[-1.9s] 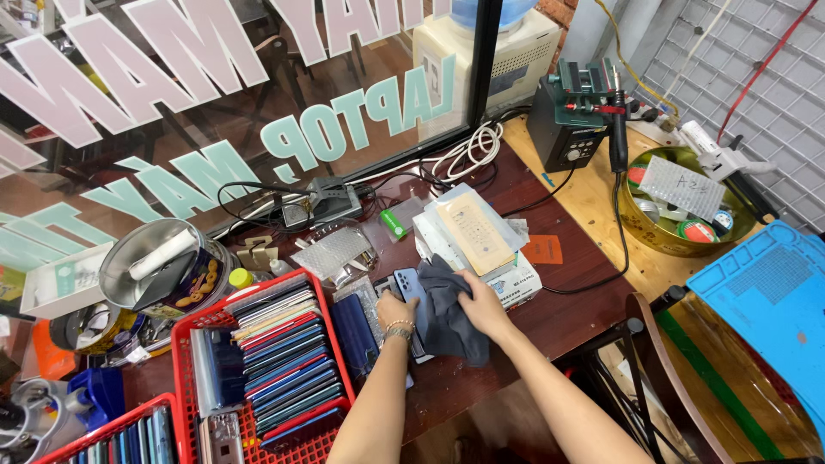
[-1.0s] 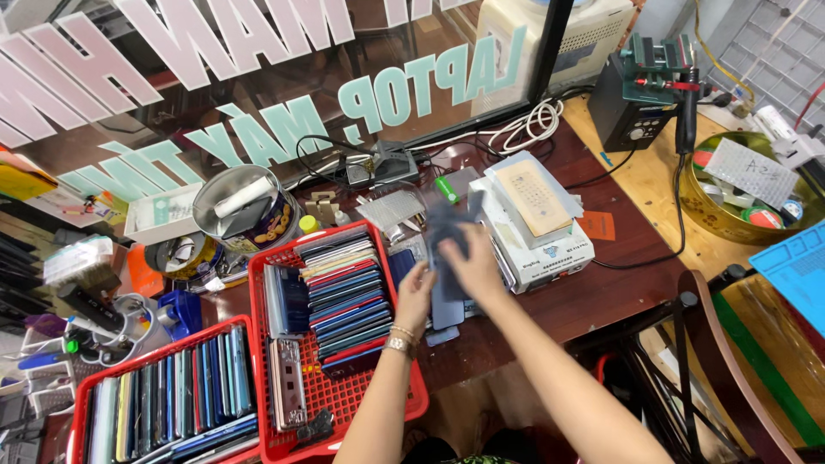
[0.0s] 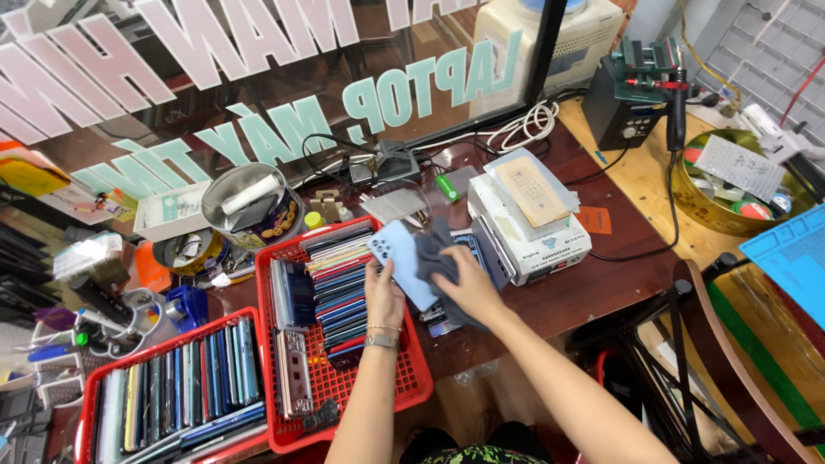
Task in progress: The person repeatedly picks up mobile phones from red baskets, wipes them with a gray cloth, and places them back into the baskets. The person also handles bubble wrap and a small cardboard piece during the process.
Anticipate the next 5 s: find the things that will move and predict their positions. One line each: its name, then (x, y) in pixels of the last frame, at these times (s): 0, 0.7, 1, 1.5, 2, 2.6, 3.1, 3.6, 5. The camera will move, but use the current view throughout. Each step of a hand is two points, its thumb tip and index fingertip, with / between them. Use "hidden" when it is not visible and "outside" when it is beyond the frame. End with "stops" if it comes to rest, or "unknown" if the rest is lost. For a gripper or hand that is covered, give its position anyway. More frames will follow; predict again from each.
gray cloth: (438, 262) (497, 311) (509, 310) (509, 310) (509, 310) (509, 310) (513, 311) (517, 292) (465, 244)
pale blue phone housing: (405, 264) (395, 293) (397, 308) (363, 355) stops
blue phone housing with sticker: (469, 250) (469, 250) (469, 250) (469, 250) (469, 250) (469, 250) (469, 250) (475, 251) (431, 280)
left hand: (390, 261)/(385, 255) (386, 273)/(407, 261) (381, 290)/(391, 283) (338, 364)/(327, 351) (352, 365)/(329, 347) (319, 328)/(304, 325) (444, 270)/(443, 266) (480, 264)/(460, 255) (419, 290)/(423, 264)
right hand: (434, 272)/(443, 251) (514, 331)/(492, 316) (441, 301)/(437, 295) (390, 341)/(377, 334) (387, 343)/(373, 334) (410, 307)/(407, 287) (506, 325)/(482, 292) (528, 295)/(510, 267) (453, 233)/(476, 211)

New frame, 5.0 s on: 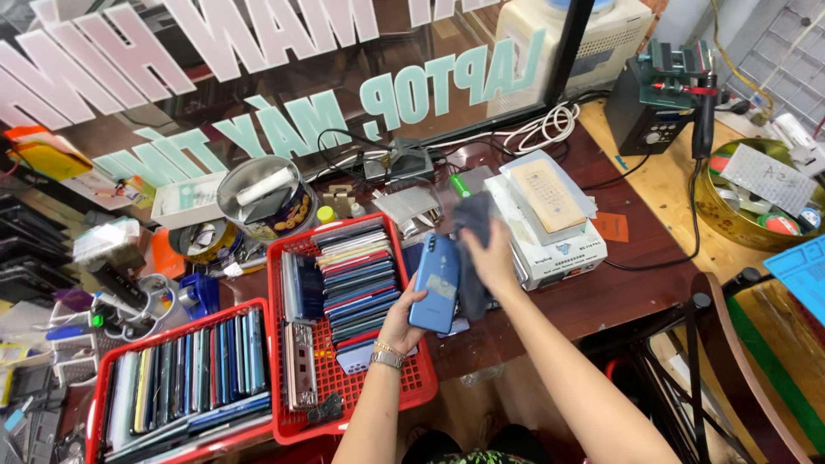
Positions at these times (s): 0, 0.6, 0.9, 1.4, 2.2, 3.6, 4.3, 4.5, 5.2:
gray cloth: (472, 247) (419, 286) (480, 306) (495, 305) (495, 305) (547, 283) (498, 253) (476, 272) (389, 296)
blue phone housing with sticker: (436, 282) (400, 263) (401, 269) (370, 320) (367, 359) (371, 352) stops
white phone housing: hidden (459, 265) (459, 265) (459, 265) (459, 265) (479, 243) (448, 248) (440, 254) (414, 268)
left hand: (424, 292)/(428, 265) (390, 275)/(394, 252) (387, 279)/(391, 260) (317, 317)/(330, 310) (332, 353)/(311, 348) (507, 253)/(494, 250) (436, 268)/(437, 259) (423, 267)/(429, 252) (359, 272)/(390, 261)
right hand: (460, 235)/(484, 214) (424, 305)/(433, 265) (480, 323)/(477, 284) (396, 313)/(382, 301) (384, 340)/(373, 331) (547, 289)/(559, 257) (490, 236)/(509, 215) (458, 257)/(467, 231) (389, 308)/(379, 270)

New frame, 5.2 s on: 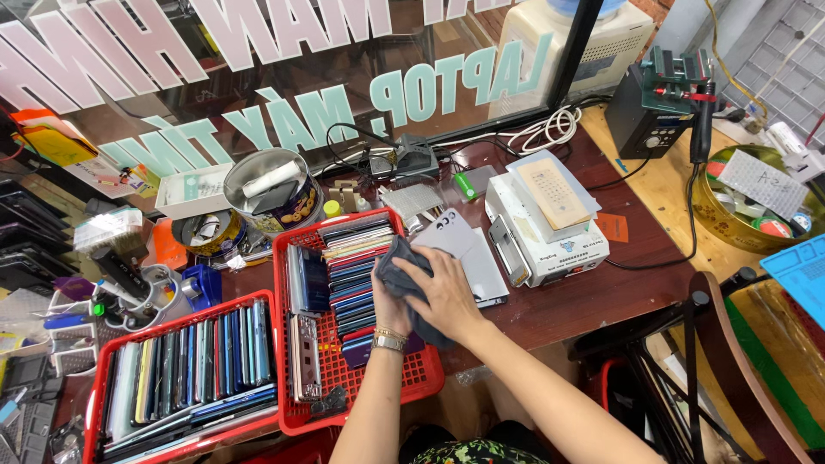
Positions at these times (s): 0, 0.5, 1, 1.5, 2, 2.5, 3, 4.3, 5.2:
gray cloth: (410, 284) (473, 288) (484, 295) (484, 295) (484, 295) (482, 295) (535, 265) (482, 269) (482, 279)
white phone housing: (429, 261) (412, 269) (399, 268) (370, 353) (380, 355) stops
white sleeve with handwriting: hidden hidden (473, 247) (473, 247) (473, 247) (473, 247) (484, 258) (414, 256) (419, 257)
left hand: (373, 264)/(403, 254) (378, 282)/(393, 268) (371, 290)/(374, 279) (329, 351)/(338, 356) (342, 341)/(328, 335) (438, 267)/(435, 259) (477, 275)/(497, 252) (383, 256)/(380, 237) (414, 262)/(413, 256)
right hand: (407, 297)/(399, 259) (462, 283)/(477, 253) (415, 275)/(411, 259) (377, 348)/(360, 342) (382, 342)/(368, 323) (487, 311)/(477, 270) (543, 268)/(537, 242) (483, 276)/(497, 245) (460, 269)/(467, 264)

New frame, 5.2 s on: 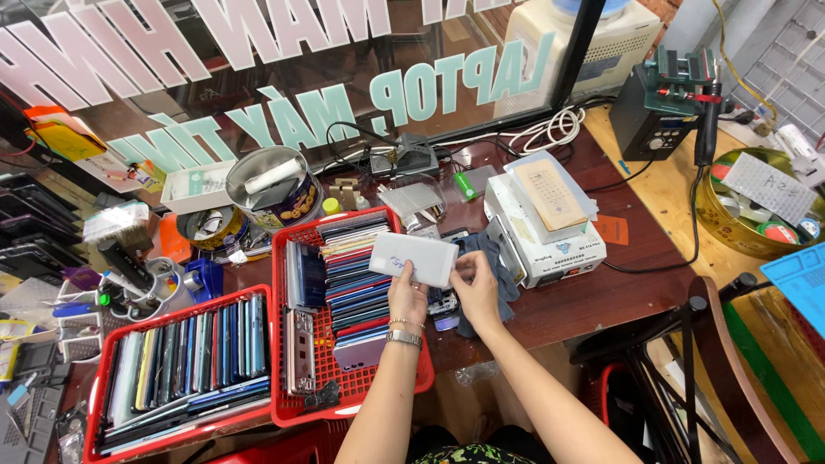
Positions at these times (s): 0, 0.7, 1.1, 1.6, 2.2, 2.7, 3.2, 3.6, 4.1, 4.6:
white sleeve with handwriting: (412, 259) (356, 257) (355, 260) (393, 254) (397, 266) (372, 271) (294, 277) (308, 266) (298, 269) (309, 275)
glossy black phone back cover: hidden (439, 263) (441, 266) (458, 270) hidden hidden hidden hidden hidden hidden
left hand: (408, 263)/(408, 257) (350, 265)/(349, 257) (348, 268)/(347, 260) (400, 265)/(396, 258) (406, 277)/(407, 271) (366, 285)/(368, 280) (286, 299)/(278, 296) (296, 285)/(293, 276) (315, 262)/(311, 257) (437, 262)/(437, 258)
right hand: (452, 272)/(460, 267) (473, 266)/(471, 270) (480, 271)/(478, 276) (477, 275)/(474, 274) (435, 276)/(430, 268) (392, 289)/(391, 278) (307, 315)/(299, 299) (301, 285)/(303, 276) (344, 256)/(341, 254) (480, 292)/(474, 261)

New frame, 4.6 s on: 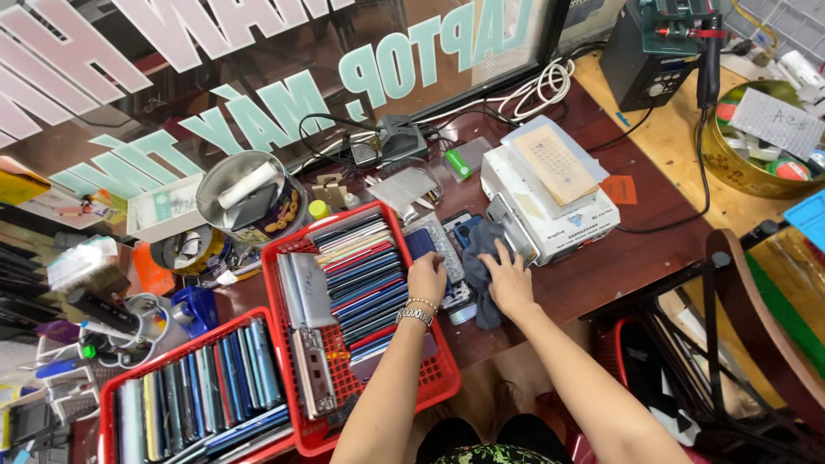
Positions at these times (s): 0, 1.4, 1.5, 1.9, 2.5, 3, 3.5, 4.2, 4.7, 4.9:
gray cloth: (483, 264) (506, 224) (504, 224) (477, 225) (458, 257) (484, 296) (484, 296) (484, 296) (489, 264) (543, 245)
navy phone housing: (423, 251) (451, 255) (445, 253) (427, 250) (430, 261) (414, 286) (397, 357) (404, 361) (379, 368) (379, 368)
left hand: (442, 263)/(441, 259) (437, 267)/(438, 245) (431, 263)/(433, 243) (423, 250)/(432, 247) (420, 281)/(421, 255) (401, 310)/(394, 284) (375, 378)/(370, 365) (382, 364)/(367, 363) (459, 277)/(452, 278) (482, 266)/(473, 260)
right hand: (491, 289)/(480, 257) (512, 211)/(522, 190) (514, 210)/(517, 192) (481, 239)/(488, 206) (478, 290)/(452, 264) (427, 263)/(415, 248) (417, 357)/(412, 347) (414, 328)/(406, 310) (503, 268)/(499, 253) (559, 254)/(553, 239)

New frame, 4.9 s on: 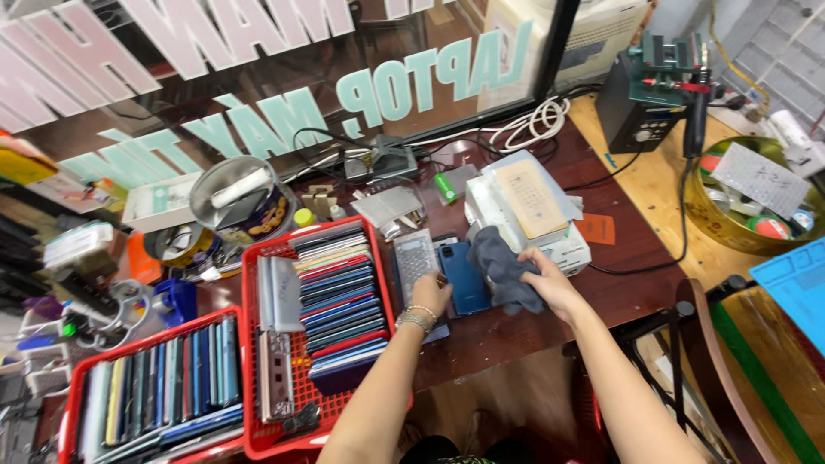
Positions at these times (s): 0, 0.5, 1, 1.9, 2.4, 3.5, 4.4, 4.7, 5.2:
gray cloth: (504, 271) (519, 280) (499, 277) (445, 272) (471, 330) (471, 330) (489, 292) (479, 294) (436, 270)
teal blue phone housing: (464, 277) (473, 260) (453, 271) (409, 295) (363, 355) (358, 397) stops
black phone part: hidden hidden hidden hidden (432, 282) (432, 282) (453, 266) (438, 272) hidden
left hand: (451, 286)/(443, 279) (476, 287)/(434, 260) (450, 277)/(436, 277) (400, 296)/(400, 271) (357, 355)/(355, 337) (327, 355)/(291, 338) (459, 297)/(431, 283) (435, 280)/(428, 280) (419, 277)/(422, 267)
right hand: (524, 281)/(519, 266) (535, 290)/(530, 275) (514, 285)/(511, 270) (440, 276)/(440, 255) (393, 328)/(382, 303) (404, 333)/(404, 306) (498, 295)/(492, 269) (489, 295)/(488, 268) (457, 298)/(447, 265)

